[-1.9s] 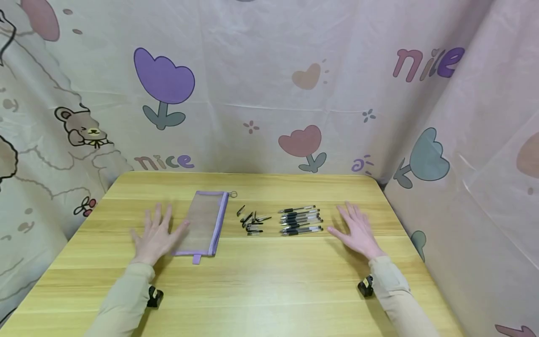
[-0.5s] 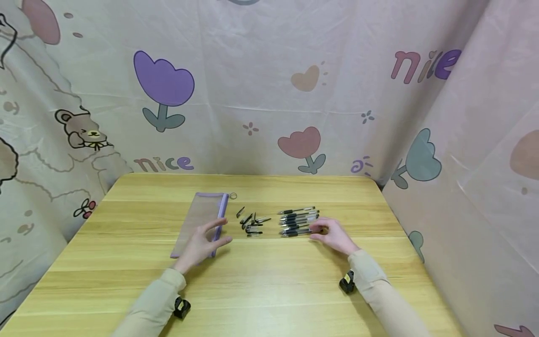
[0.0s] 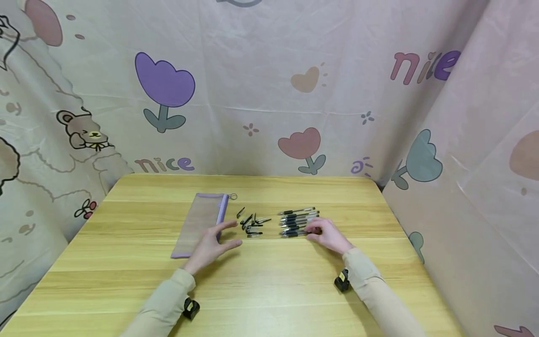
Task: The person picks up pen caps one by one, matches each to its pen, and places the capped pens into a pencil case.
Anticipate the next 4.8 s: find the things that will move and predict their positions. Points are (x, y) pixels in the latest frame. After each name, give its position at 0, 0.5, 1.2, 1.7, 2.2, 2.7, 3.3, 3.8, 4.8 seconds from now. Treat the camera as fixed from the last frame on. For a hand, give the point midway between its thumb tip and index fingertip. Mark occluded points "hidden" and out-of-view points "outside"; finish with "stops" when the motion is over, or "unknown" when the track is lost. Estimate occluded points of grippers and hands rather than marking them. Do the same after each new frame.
left hand: (232, 234) (233, 234) (235, 235) (241, 237) (247, 239) stops

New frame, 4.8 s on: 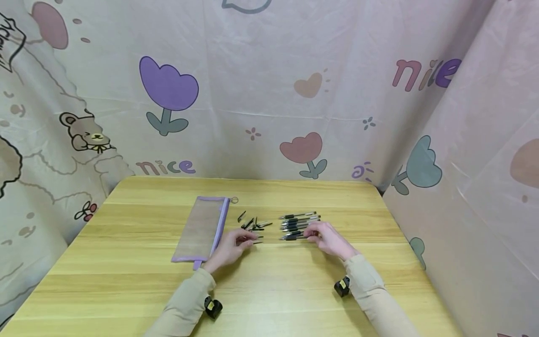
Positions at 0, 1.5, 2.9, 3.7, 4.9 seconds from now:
clear pen with black grip: (302, 237) (291, 240) (286, 244) stops
left hand: (248, 243) (258, 246) stops
right hand: (302, 241) (292, 244) (286, 247) stops

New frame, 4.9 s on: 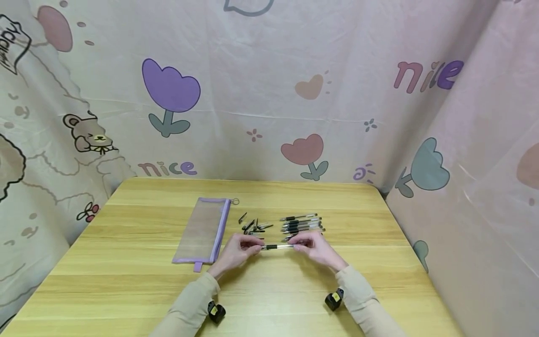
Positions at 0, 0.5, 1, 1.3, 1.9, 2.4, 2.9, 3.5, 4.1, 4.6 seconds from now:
clear pen with black grip: (283, 246) (281, 253) (280, 256) stops
clear pen cap with black clip: (260, 248) (259, 254) (257, 256) stops
left hand: (257, 250) (255, 259) (253, 260) (252, 261) (252, 263) (252, 262) (252, 263) (254, 260) (253, 253) (252, 252)
right hand: (286, 249) (291, 257) (290, 262) (289, 264) (290, 265) (289, 264) (289, 259) (297, 248) (306, 238) (305, 238)

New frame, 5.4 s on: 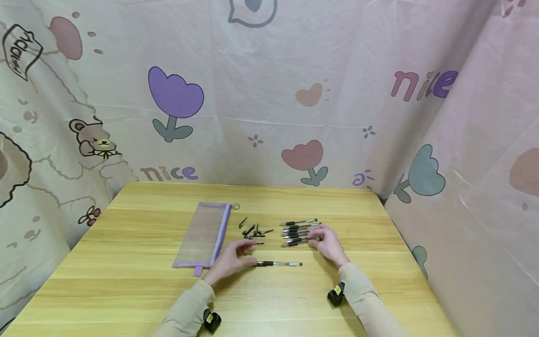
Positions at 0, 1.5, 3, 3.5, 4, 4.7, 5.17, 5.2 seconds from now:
left hand: (251, 255) (247, 251) (248, 245) stops

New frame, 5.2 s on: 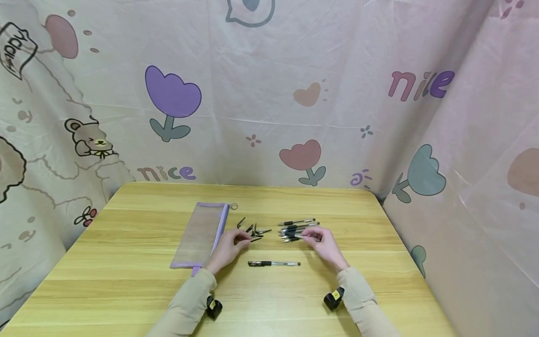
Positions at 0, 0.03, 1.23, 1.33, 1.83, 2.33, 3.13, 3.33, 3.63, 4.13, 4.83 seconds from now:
clear pen with black grip: (301, 236) (301, 236) (291, 240) (291, 240) (289, 241) (289, 240) (285, 241) stops
left hand: (245, 243) (245, 243) (253, 242) (253, 243) (253, 243) (252, 242) (256, 244) (255, 244) stops
right hand: (298, 239) (298, 239) (288, 244) (288, 244) (286, 245) (286, 244) (283, 245) stops

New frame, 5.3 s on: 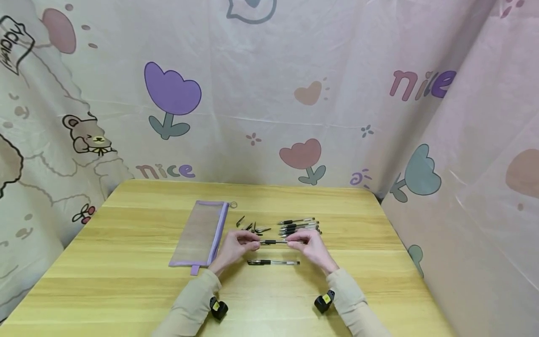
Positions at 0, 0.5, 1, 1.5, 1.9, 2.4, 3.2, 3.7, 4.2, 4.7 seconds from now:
clear pen with black grip: (281, 242) (277, 242) (275, 248) (276, 253) stops
clear pen cap with black clip: (259, 242) (255, 242) (253, 248) (253, 252) stops
left hand: (253, 246) (249, 245) (248, 252) (247, 254) (246, 256) (247, 257) (248, 258) (248, 258) (248, 254) (247, 246)
right hand: (282, 245) (285, 246) (286, 252) (288, 257) (289, 259) (290, 260) (291, 263) (290, 263) (293, 253) (300, 238)

